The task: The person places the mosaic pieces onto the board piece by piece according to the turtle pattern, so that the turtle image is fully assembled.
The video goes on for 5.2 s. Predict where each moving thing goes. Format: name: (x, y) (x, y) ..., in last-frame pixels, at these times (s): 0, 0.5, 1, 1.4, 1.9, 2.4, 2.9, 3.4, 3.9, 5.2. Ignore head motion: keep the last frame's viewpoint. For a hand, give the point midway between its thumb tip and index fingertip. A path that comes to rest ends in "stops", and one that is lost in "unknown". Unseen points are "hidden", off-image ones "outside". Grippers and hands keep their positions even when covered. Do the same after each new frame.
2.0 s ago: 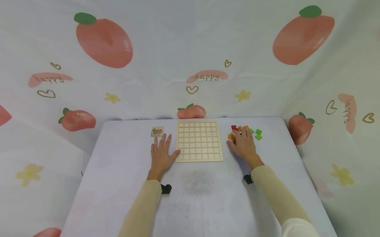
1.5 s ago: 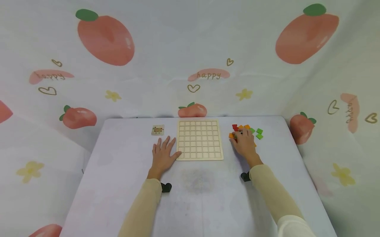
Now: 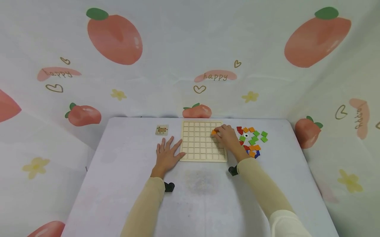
orange square tile: (214, 133) (200, 134) (189, 134) stops
right hand: (212, 133) (198, 134) (186, 135) (183, 134) (183, 134) (187, 131) (198, 132) (215, 133) (235, 134) (247, 138)

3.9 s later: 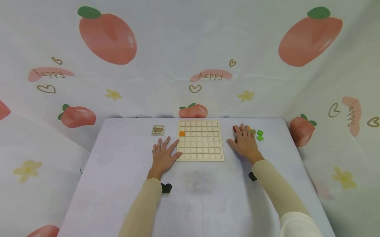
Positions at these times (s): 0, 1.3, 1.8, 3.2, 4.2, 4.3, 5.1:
white eye tile: hidden (243, 136) (243, 134) (210, 128) (185, 126) (183, 127) (182, 128)
right hand: (231, 133) (243, 137) (240, 134) (207, 128) (182, 127) stops

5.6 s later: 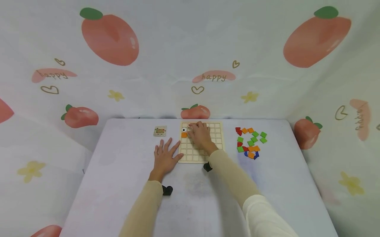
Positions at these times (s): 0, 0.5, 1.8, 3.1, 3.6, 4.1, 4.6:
red quarter-circle tile: (238, 129) (238, 129) (238, 129) (234, 129) (233, 127) (222, 126) (208, 126)
right hand: (186, 129) (198, 129) (235, 129) (232, 130) (231, 128) (219, 127) (205, 127)

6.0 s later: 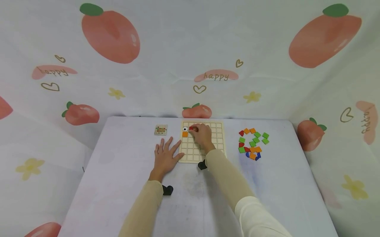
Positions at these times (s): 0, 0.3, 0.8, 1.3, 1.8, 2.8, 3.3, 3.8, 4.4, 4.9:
green square tile: (242, 140) (242, 140) (242, 140) (242, 140) (242, 140) (242, 140) (242, 140) (242, 140) (239, 138) (234, 136)
right hand: (188, 129) (188, 129) (188, 130) (190, 128) (200, 130) (229, 134) (242, 139) (241, 141) (240, 138) (232, 136)

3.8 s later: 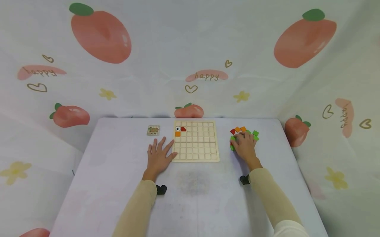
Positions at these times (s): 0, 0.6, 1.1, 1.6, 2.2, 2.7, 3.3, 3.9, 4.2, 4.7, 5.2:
green square tile: (233, 138) (231, 137) (225, 134) (213, 132) (194, 131) (185, 132) stops
right hand: (232, 139) (231, 136) (223, 135) (210, 133) (191, 133) (183, 134) (182, 133) (182, 134) (185, 132) (192, 136) (207, 136)

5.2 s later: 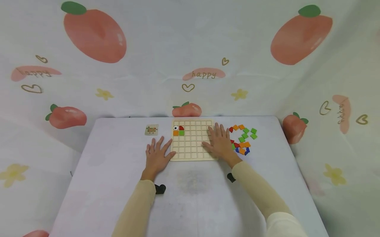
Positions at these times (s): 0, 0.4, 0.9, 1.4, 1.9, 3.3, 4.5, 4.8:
orange square tile: (236, 127) (236, 127) (236, 127) (235, 127) (236, 128) (218, 128) (185, 137) (181, 137)
right hand: (205, 135) (220, 132) (234, 128) (235, 128) (236, 130) (217, 128) (182, 138) (180, 139)

